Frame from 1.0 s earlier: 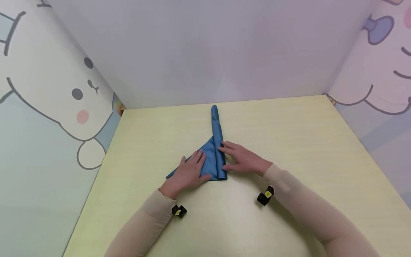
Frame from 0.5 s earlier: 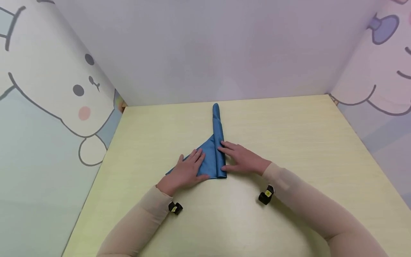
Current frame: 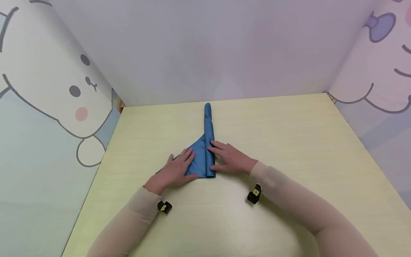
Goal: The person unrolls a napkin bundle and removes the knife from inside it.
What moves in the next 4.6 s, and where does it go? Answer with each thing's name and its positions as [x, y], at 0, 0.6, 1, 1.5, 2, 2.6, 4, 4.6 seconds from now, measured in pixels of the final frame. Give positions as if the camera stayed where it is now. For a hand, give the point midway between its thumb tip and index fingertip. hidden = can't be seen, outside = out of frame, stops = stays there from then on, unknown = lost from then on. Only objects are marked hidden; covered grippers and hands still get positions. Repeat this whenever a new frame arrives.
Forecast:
blue cloth napkin: [202, 151] [194, 151] [194, 152] [192, 151] [193, 151] [194, 151] [198, 151] hidden
right hand: [210, 159] [201, 159] [200, 159] [190, 159] [193, 158] [197, 158] [205, 155] unknown

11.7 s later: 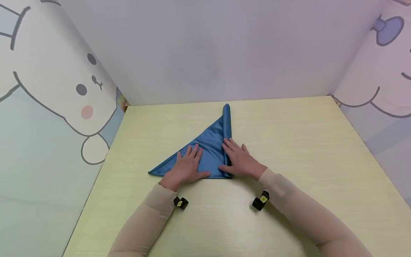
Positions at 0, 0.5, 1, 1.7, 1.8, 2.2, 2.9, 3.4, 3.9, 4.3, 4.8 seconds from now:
right hand: [221, 157] [224, 155] [228, 157] [231, 158] [227, 161] [227, 163] unknown

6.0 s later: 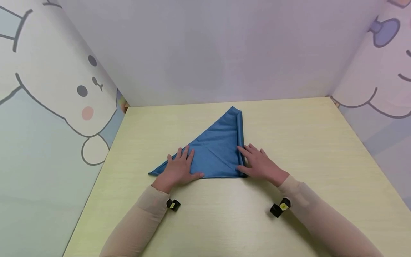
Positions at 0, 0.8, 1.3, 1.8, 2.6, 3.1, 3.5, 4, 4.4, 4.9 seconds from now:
blue cloth napkin: [215, 147] [216, 147] [217, 147] [215, 148] [206, 147] stops
right hand: [239, 159] [239, 162] [242, 163] [241, 164] [230, 163] [230, 161] [226, 156] [230, 156] [232, 155] [237, 153]

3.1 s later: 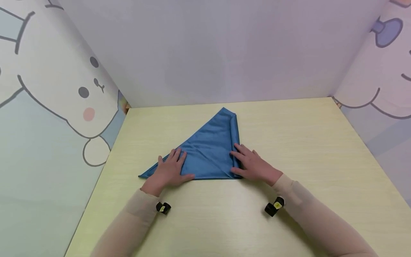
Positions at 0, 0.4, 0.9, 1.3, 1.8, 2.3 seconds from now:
left hand: [190, 164] [211, 161] unknown
right hand: [232, 162] [228, 157] [231, 157] [233, 156] [238, 154] [245, 155]

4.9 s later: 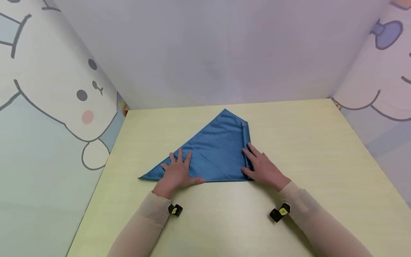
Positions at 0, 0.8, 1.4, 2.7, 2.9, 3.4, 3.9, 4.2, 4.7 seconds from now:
table knife: hidden hidden hidden [249, 128] [251, 128] [252, 128] [253, 128] [254, 127] [259, 129]
right hand: [244, 159] [245, 159] [250, 158] [249, 160] [251, 159] [253, 158] unknown

